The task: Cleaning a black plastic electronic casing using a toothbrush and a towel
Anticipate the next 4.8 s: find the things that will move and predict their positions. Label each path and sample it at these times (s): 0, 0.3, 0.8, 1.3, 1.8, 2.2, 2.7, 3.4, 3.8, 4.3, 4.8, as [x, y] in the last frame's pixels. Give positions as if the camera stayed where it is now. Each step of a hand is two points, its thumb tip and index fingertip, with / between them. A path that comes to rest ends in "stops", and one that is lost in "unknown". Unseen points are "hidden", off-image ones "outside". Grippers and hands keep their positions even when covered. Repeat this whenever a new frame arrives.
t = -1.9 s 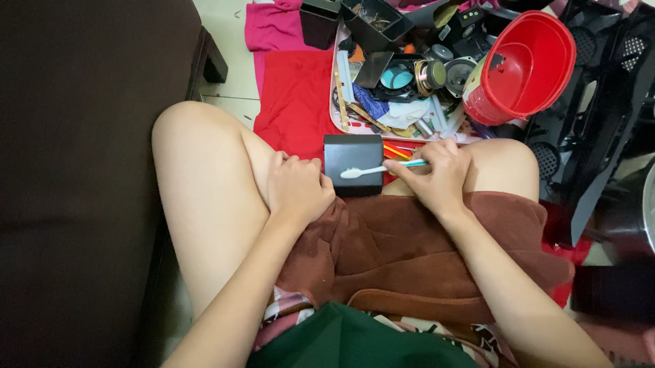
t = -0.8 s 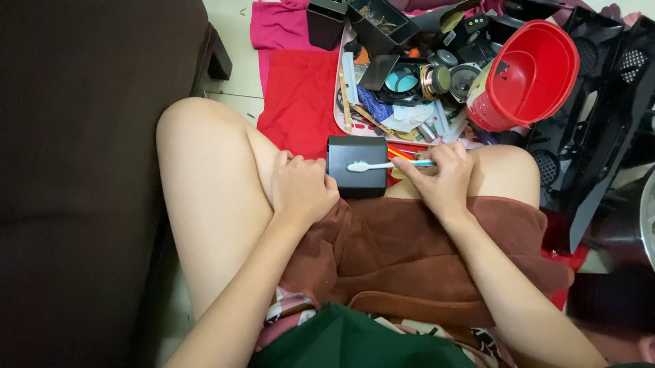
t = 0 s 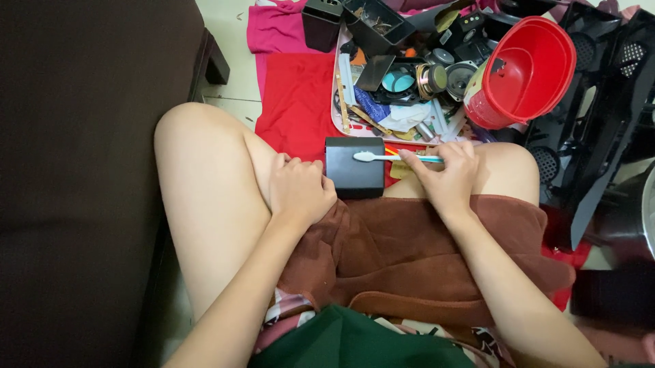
white and teal toothbrush: [398, 157] [397, 160] [398, 159] [388, 170] [398, 160] [395, 164] [387, 170] [395, 161] [391, 166] [393, 166] [384, 175]
right hand: [401, 153]/[427, 159] [399, 156]/[425, 162] [400, 157]/[426, 160] [387, 163]/[417, 165] [401, 156]/[427, 161] [397, 160]/[424, 164] [389, 164]/[414, 166] [398, 158]/[423, 166] [392, 160]/[418, 165] [395, 161]/[420, 165] [386, 168]/[412, 169]

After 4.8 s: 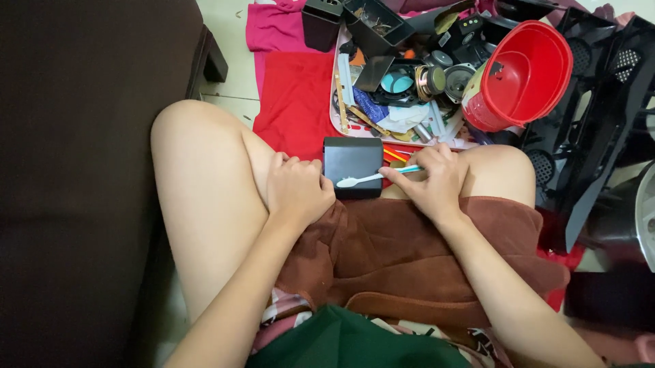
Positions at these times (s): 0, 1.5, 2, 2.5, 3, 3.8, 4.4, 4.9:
white and teal toothbrush: [381, 175] [380, 178] [391, 161] [393, 160] [377, 179] [394, 157] [381, 173] [383, 169]
right hand: [384, 168]/[409, 169] [380, 173]/[406, 173] [395, 158]/[419, 165] [397, 155]/[422, 164] [380, 174]/[404, 172] [398, 153]/[422, 164] [384, 168]/[410, 170] [386, 164]/[411, 167]

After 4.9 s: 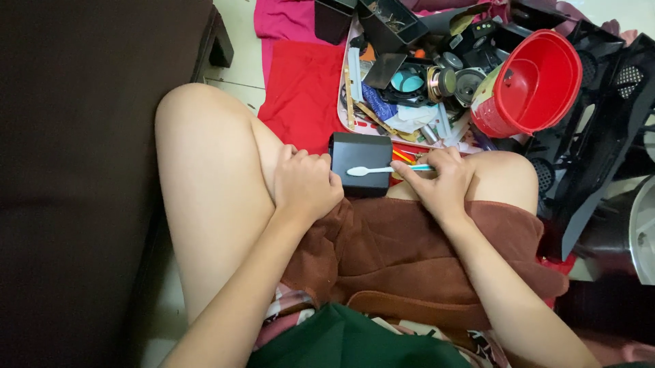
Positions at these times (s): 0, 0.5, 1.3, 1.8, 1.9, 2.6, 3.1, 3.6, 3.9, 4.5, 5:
white and teal toothbrush: [391, 170] [400, 160] [386, 179] [404, 162] [406, 160] [395, 170] [386, 179] [403, 163] [407, 161] [387, 184] [412, 178]
left hand: [328, 174]/[323, 171] [328, 175]/[323, 172] [327, 175]/[324, 171] [328, 177]/[325, 173] [329, 176]/[324, 173] [328, 175]/[323, 174] [328, 175]/[324, 173] [328, 176]/[325, 174] [331, 177]/[325, 175] [330, 175]/[325, 178] [334, 198]/[321, 197]
right hand: [394, 165]/[419, 169] [405, 157]/[428, 166] [388, 174]/[413, 174] [407, 157]/[432, 166] [411, 156]/[434, 165] [397, 163]/[423, 170] [388, 175]/[415, 178] [409, 162]/[433, 170] [412, 157]/[434, 167] [388, 178]/[414, 178] [415, 174]/[440, 179]

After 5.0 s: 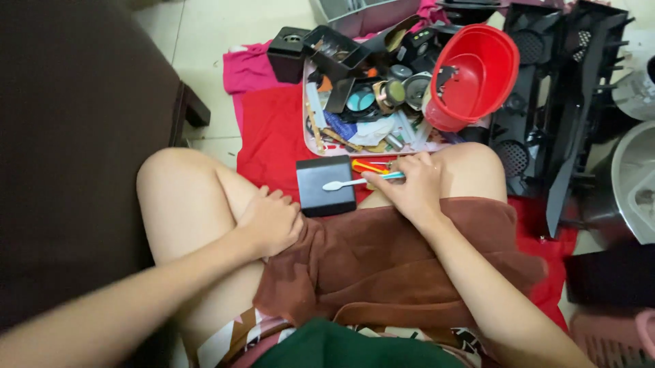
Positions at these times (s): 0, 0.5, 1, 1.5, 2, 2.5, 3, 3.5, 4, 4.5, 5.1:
white and teal toothbrush: [364, 181] [376, 177] [378, 175] [372, 180] [370, 178] [376, 178] [372, 178] [371, 173] [370, 180] stops
left hand: [299, 216]/[290, 218] [218, 188]/[205, 176] [219, 200]/[204, 180] [245, 179]/[241, 167] [211, 196]/[201, 177] [291, 163]/[286, 156] [315, 188]/[310, 184] [313, 218]/[311, 207] [265, 201]/[260, 194] [226, 241]/[250, 190] [240, 220]/[260, 191]
right hand: [365, 177]/[391, 175] [378, 172]/[402, 177] [375, 169]/[401, 176] [373, 175]/[398, 178] [372, 173]/[397, 180] [374, 172]/[401, 176] [373, 172]/[398, 173] [373, 168]/[397, 175] [369, 173]/[396, 179] [369, 175]/[393, 176] [368, 179]/[394, 178]

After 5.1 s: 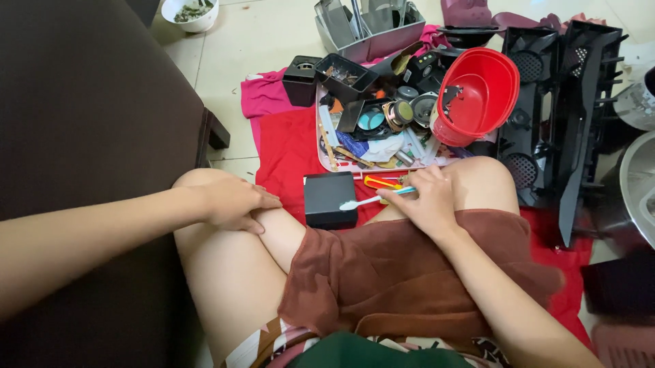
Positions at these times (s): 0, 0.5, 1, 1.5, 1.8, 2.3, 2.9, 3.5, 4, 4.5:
white and teal toothbrush: [379, 197] [380, 195] [385, 193] [389, 191] [390, 190] [393, 188] [387, 194] [376, 205] [384, 183] [380, 185]
left hand: [257, 233]/[275, 205] [258, 225]/[273, 205] [273, 217]/[266, 205] [299, 211]/[288, 209] [291, 210]/[271, 204] [268, 186]/[247, 181] [276, 189]/[260, 190] [296, 193]/[301, 199] [314, 182]/[323, 178] [301, 172]/[323, 186]
right hand: [378, 193]/[404, 191] [381, 190]/[406, 188] [386, 189]/[412, 189] [392, 185]/[415, 187] [392, 186]/[418, 187] [395, 182]/[421, 185] [385, 187]/[413, 189] [377, 200]/[402, 196] [389, 178]/[409, 185] [385, 178]/[403, 184]

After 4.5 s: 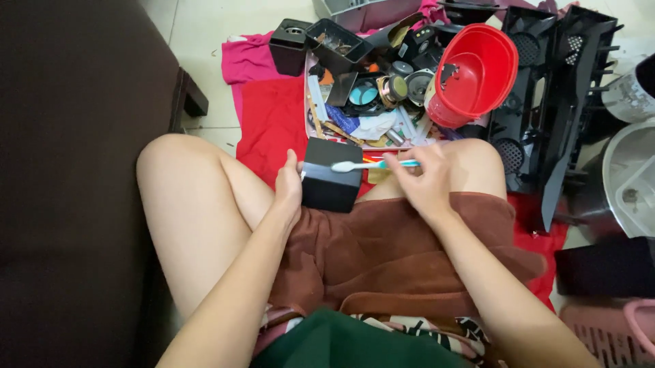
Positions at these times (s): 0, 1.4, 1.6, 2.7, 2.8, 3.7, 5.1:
black plastic casing: [331, 176] [330, 174] [341, 179] [308, 182] [309, 178] [315, 185] [322, 178]
brown towel: [396, 257] [396, 257] [395, 258] [327, 222] [328, 219] [326, 205] [355, 214]
left hand: [294, 149]/[316, 165] [309, 138]/[317, 150] [328, 152]/[328, 163] [285, 142]/[298, 148] [299, 143]/[308, 150] [283, 134]/[313, 148] [306, 181]/[324, 186]
right hand: [383, 157]/[400, 163] [450, 176]/[464, 159] [494, 200]/[529, 195] [311, 146]/[320, 157] [320, 140]/[326, 148] [349, 173]/[344, 156] [359, 212]/[348, 204]

